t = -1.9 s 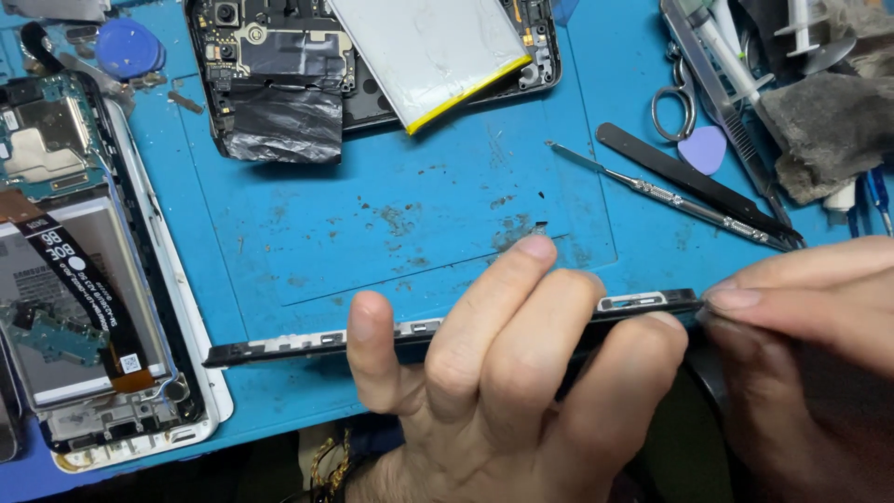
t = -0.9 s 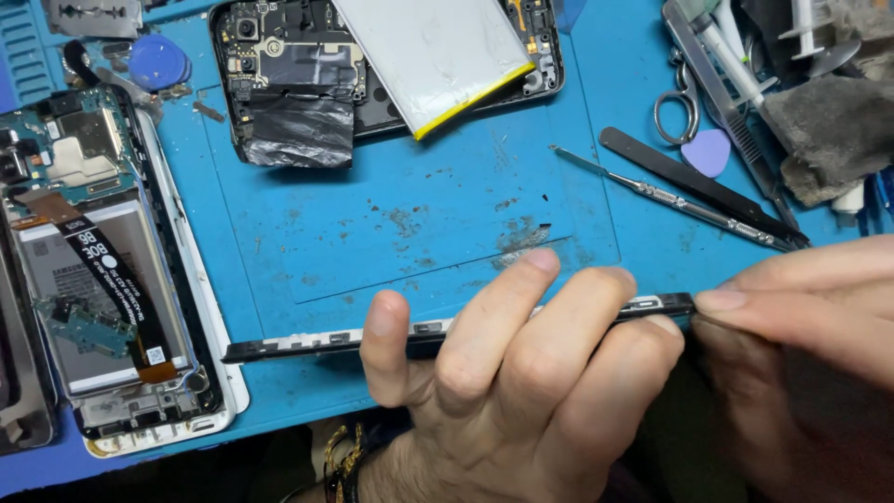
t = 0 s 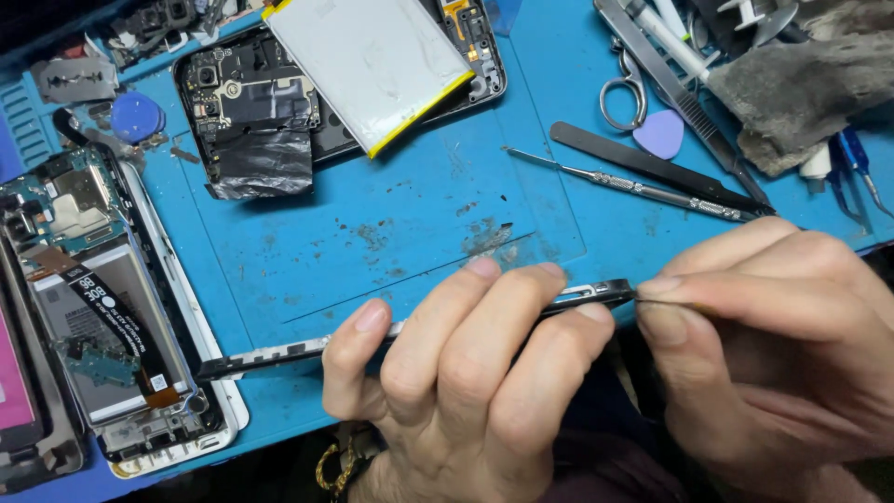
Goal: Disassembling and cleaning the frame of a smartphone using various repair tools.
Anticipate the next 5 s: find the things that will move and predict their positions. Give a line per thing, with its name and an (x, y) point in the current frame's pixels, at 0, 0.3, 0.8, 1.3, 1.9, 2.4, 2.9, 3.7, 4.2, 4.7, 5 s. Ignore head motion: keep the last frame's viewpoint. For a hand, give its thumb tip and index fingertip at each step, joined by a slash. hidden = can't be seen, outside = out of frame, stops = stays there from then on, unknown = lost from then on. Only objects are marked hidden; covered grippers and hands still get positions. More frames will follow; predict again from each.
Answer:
black smartphone screen with frame: (416, 331) (418, 330) (424, 327) (431, 325) (428, 328) (436, 328) (434, 325) (429, 325) (397, 336) stops
razor blade with yellow tape: (668, 305) (672, 300) (675, 297) (668, 295) (665, 288) (673, 291) (675, 286) (665, 286) (619, 236) (614, 232) (611, 239)
left hand: (589, 302)/(596, 306) (590, 289)/(597, 302) (582, 282)/(593, 306) (592, 285)/(599, 301) (594, 286)/(591, 309) (593, 286)/(601, 311) (605, 282)/(600, 310) (617, 285)/(590, 300) (555, 269)/(548, 258) (560, 263)/(540, 257) (564, 269)/(537, 263)
right hand: (653, 302)/(685, 292) (658, 295)/(695, 283) (651, 297)/(693, 280) (645, 281)/(691, 279) (626, 276)/(668, 273) (640, 276)/(678, 274) (638, 282)/(673, 280) (627, 276)/(660, 273) (590, 253)/(618, 237) (581, 232)/(612, 227) (582, 231)/(615, 231)

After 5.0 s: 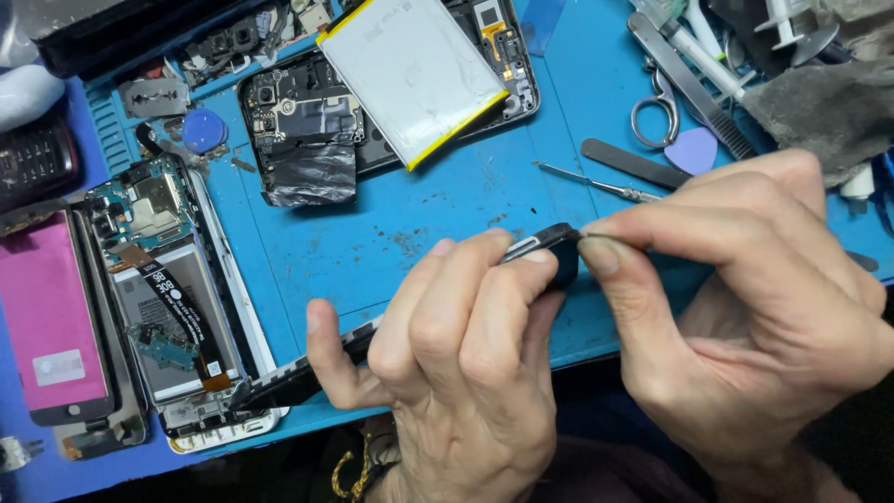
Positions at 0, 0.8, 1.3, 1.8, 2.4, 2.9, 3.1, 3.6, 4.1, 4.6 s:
razor blade with yellow tape: (610, 239) (608, 256) (618, 268) (609, 263) (613, 263) (628, 256) (624, 261) (711, 222) (800, 182) (650, 240)
left hand: (564, 266)/(535, 260) (554, 255)/(533, 282) (541, 259)/(549, 289) (543, 251)/(535, 284) (548, 268)/(544, 283) (565, 277)/(551, 281) (550, 264)/(545, 281) (543, 266)/(544, 280) (564, 265)/(565, 295) (551, 277)/(551, 300)
right hand: (583, 232)/(613, 231) (581, 248)/(612, 246) (588, 257)/(622, 255) (580, 244)/(612, 244) (579, 241)/(604, 246) (601, 253)/(631, 243) (591, 247)/(625, 246) unknown

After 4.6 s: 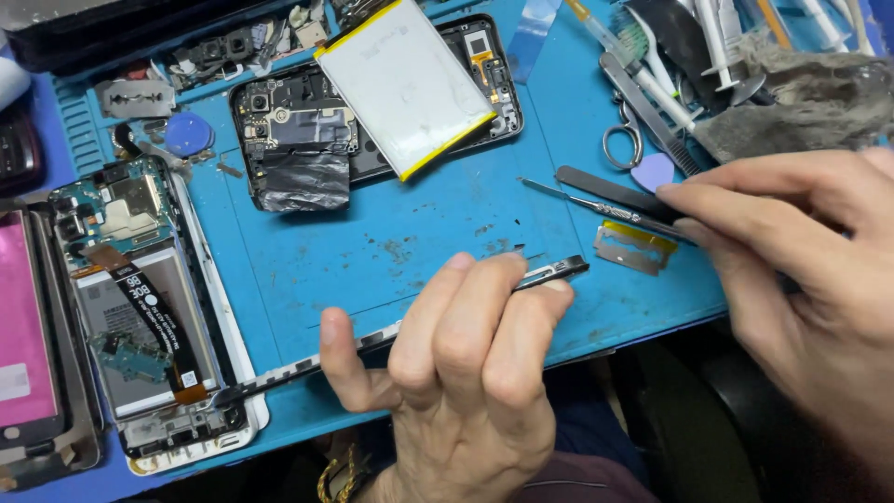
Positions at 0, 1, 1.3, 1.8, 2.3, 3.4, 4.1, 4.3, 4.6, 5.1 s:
black smartphone screen with frame: (402, 333) (394, 328) (396, 317) (395, 316) (399, 319) (405, 323) (413, 318) stops
black curved tweezers: (652, 207) (801, 230) (757, 218) (714, 263) (720, 267) (719, 265) (719, 252) (735, 255) (721, 275) (716, 278)
left hand: (548, 276)/(554, 292) (536, 263)/(547, 285) (538, 255)/(555, 266) (548, 253)/(551, 265) (558, 261)/(555, 268) (562, 262)/(557, 270) stops
right hand: (680, 239)/(670, 199) (840, 154)/(809, 111) (791, 209)/(763, 177) (697, 265)/(704, 226) (695, 269)/(707, 230) (725, 286)/(706, 235) (741, 270)/(714, 248) (746, 274)/(722, 257) (705, 270)/(699, 248) (709, 288)/(737, 250)

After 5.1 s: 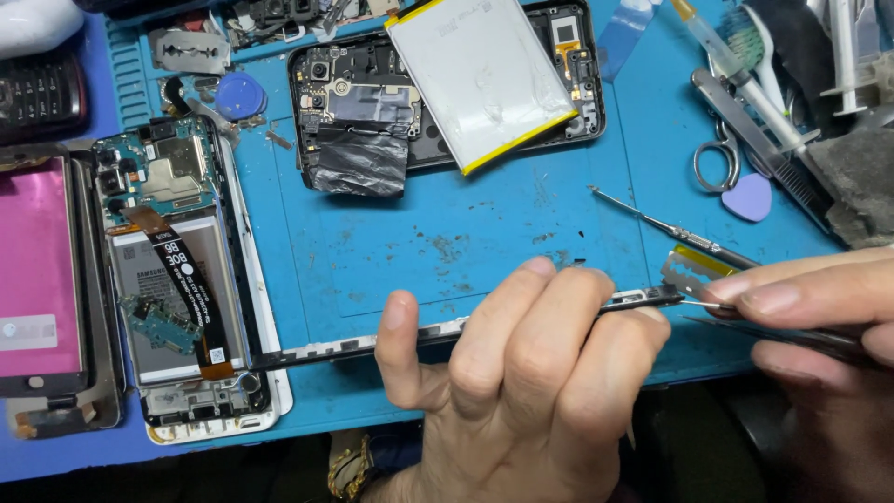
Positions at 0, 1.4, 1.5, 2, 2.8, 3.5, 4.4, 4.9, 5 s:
black curved tweezers: (817, 335) (826, 312) (827, 313) (798, 303) (848, 302) (822, 303) (803, 293) (846, 295) (812, 319)
left hand: (644, 297)/(653, 311) (642, 295)/(653, 307) (646, 295)/(653, 312) (649, 303)/(652, 314) (640, 306)/(650, 315) (624, 296)/(644, 307) (631, 301)/(647, 313) (633, 296)/(649, 313) (639, 298)/(654, 311)
right hand: (791, 339)/(840, 305) (786, 320)/(850, 331) (783, 314)/(847, 320) (751, 319)/(831, 300) (792, 314)/(837, 258) (791, 322)/(810, 256) (768, 302)/(783, 247) (831, 301)/(818, 273) (789, 324)/(808, 280)

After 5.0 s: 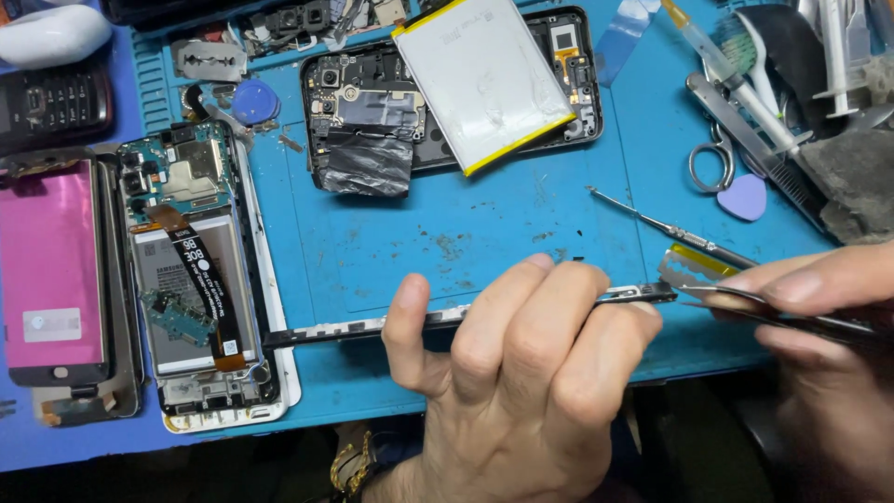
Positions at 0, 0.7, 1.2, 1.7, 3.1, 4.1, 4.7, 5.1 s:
black curved tweezers: (810, 320) (799, 319) (796, 322) (778, 286) (800, 325) (776, 288) (818, 329) (800, 333)
left hand: (631, 296)/(643, 306) (634, 296)/(644, 309) (633, 299)/(646, 316) (632, 300)/(645, 315) (632, 298)/(645, 314) (635, 304)/(644, 328) (639, 301)/(647, 316) (641, 309)/(647, 316)
right hand: (788, 325)/(804, 281) (790, 331)/(862, 285) (779, 323)/(772, 291) (783, 294)/(834, 230) (798, 340)/(848, 276) (783, 289)/(828, 243) (821, 326)/(806, 282) (804, 348)/(858, 297)

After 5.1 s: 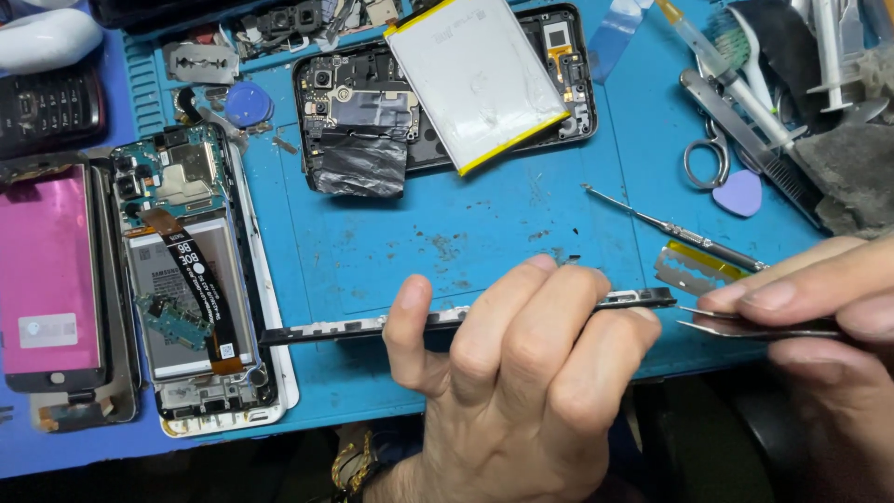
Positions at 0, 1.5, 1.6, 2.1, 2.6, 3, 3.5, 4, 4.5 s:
black smartphone screen with frame: (468, 319) (468, 325) (472, 325) (461, 305) (460, 296) (447, 314) (330, 323) (296, 281) (219, 341)
black curved tweezers: (803, 330) (810, 309) (822, 305) (808, 325) (751, 433) outside (848, 345) (606, 320) (731, 248)
left hand: (640, 305)/(646, 312) (638, 305)/(645, 322) (643, 307)/(644, 325) (633, 306)/(646, 312) (605, 302)/(620, 243) (568, 330)/(522, 212) (468, 346)/(317, 166) (226, 337)/outside outside
right hand: (808, 345)/(864, 292) (840, 296)/(837, 281) (858, 287)/(814, 279) (788, 345)/(833, 305) (682, 440)/(704, 434) outside (731, 346)/(710, 307) (534, 304)/(518, 259) (682, 263)/(677, 198)

